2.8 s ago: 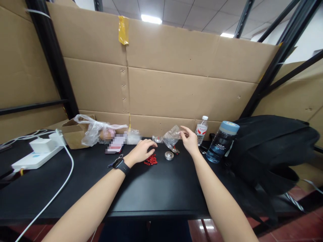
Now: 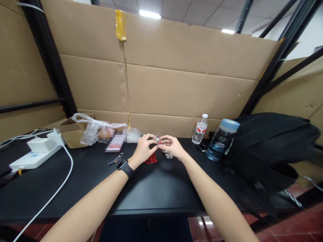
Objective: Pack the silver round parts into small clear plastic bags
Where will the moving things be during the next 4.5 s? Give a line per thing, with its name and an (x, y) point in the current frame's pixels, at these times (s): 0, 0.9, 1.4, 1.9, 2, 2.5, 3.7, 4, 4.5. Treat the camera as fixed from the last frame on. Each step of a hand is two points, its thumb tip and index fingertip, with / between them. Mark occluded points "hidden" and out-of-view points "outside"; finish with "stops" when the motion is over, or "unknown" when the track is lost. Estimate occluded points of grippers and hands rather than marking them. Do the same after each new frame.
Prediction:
silver round disc: (163, 142) (167, 152) stops
silver round disc: hidden hidden (177, 148) (169, 143) (165, 144) (160, 148) (190, 174) (188, 174) (181, 149)
left hand: (159, 146)/(159, 146) (151, 150)/(151, 152) (152, 152)/(152, 153) (154, 145)/(157, 147) (156, 144)/(160, 145) (161, 149)/(161, 151) (152, 153)/(151, 154) stops
right hand: (159, 147)/(160, 140) (168, 152)/(166, 152) (177, 151)/(172, 146) (171, 145)/(168, 142) (167, 146)/(165, 142) (163, 149)/(159, 144) (183, 161)/(182, 156) (187, 176)/(182, 164) (181, 154)/(178, 149)

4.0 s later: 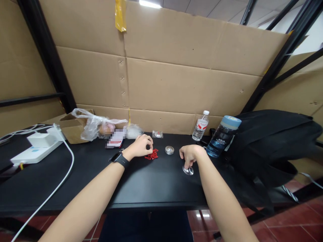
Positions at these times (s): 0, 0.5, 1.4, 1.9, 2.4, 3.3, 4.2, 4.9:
small clear plastic bag: (158, 134) (158, 134) (158, 134) (158, 134) (158, 134) (171, 136) (160, 134) (158, 134)
silver round disc: (188, 170) (182, 146) (172, 146) (168, 149) stops
silver round disc: hidden hidden hidden hidden hidden (172, 136) (164, 134) (159, 136)
left hand: (152, 149)/(152, 151) (152, 149)/(152, 151) (153, 146)/(151, 147) (154, 147)/(152, 149) (154, 148)/(153, 150) (153, 145)/(153, 147) (153, 136)/(149, 133) (156, 138)/(157, 138)
right hand: (187, 171)/(182, 160) (181, 151)/(179, 145) (172, 146)/(172, 141) (168, 150)/(168, 147) (164, 137)/(161, 136) (174, 134)/(172, 135) (169, 131)/(168, 132) (163, 135)/(164, 135)

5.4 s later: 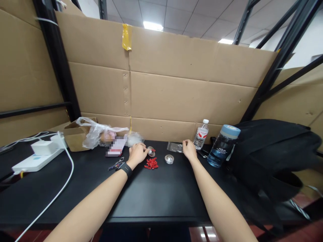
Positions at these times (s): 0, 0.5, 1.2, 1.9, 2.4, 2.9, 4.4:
silver round disc: (151, 151) (158, 149) (165, 148) (168, 159) (169, 160) (169, 160) hidden
silver round disc: hidden hidden hidden (146, 149) (146, 152) (148, 154) (168, 158)
right hand: (184, 141)/(183, 142) (156, 157)/(156, 144) (164, 155)/(162, 148) (170, 164)/(168, 157) (168, 156)/(167, 151) (163, 157)/(161, 153) (170, 164)/(168, 157)

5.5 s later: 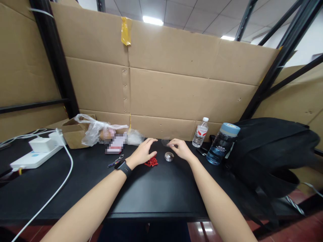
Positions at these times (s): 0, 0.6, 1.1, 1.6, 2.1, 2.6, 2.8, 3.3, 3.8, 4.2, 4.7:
small clear plastic bag: (167, 143) (160, 147) (139, 137) stops
left hand: (156, 152)/(159, 142) (152, 149)/(155, 149) (140, 146)/(140, 143) (142, 144)/(141, 139) (140, 144)/(141, 139) (142, 143)/(144, 139) (141, 144)/(143, 140) (141, 144)/(143, 140) (143, 145)/(145, 142) stops
right hand: (170, 145)/(166, 146) (165, 148)/(162, 144) (166, 153)/(166, 148) (170, 164)/(164, 154) (170, 162)/(164, 151) (171, 159)/(166, 148) (170, 160)/(166, 149) (169, 162)/(166, 152) (168, 162)/(168, 155) (169, 162)/(165, 152) (172, 157)/(169, 145)

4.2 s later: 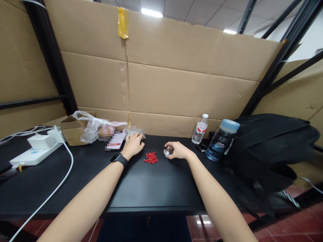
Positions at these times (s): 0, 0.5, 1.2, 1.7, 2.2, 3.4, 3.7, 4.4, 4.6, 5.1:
silver round disc: (167, 152) (169, 147) (167, 151) (167, 152) (167, 153) (165, 141) (159, 141) stops
left hand: (142, 142)/(145, 139) (142, 142)/(145, 139) (142, 142)/(145, 139) (142, 142)/(145, 139) (150, 148)/(152, 147) (156, 142)/(157, 141) stops
right hand: (169, 158)/(164, 148) (171, 154)/(169, 142) (170, 157)/(167, 146) (169, 158)/(165, 151) (170, 158)/(166, 152) (164, 147)/(163, 137) (158, 148)/(159, 138) (156, 146)/(160, 138) (156, 146)/(159, 142) (160, 141)/(159, 142)

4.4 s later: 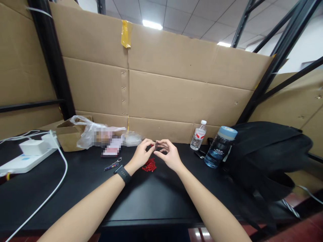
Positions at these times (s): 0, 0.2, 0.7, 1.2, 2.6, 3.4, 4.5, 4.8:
silver round disc: hidden hidden hidden hidden (170, 159) (168, 150) (158, 148) (158, 149)
silver round disc: (156, 145) (156, 146) (157, 147) (158, 147) (162, 152) stops
small red peg: (154, 145) (155, 146) hidden hidden (163, 148) hidden hidden hidden
left hand: (155, 146)/(157, 147) (154, 147)/(156, 146) (156, 147)/(156, 148) (157, 148)/(157, 149) (153, 159)/(152, 160) (154, 153)/(154, 153) (155, 149)/(156, 149) (155, 148)/(156, 148)
right hand: (155, 153)/(159, 144) (155, 153)/(158, 148) (159, 148)/(158, 148) (158, 150)/(157, 151) (166, 157)/(166, 153) (166, 157)/(164, 147) (155, 154)/(158, 149) (159, 148)/(158, 151)

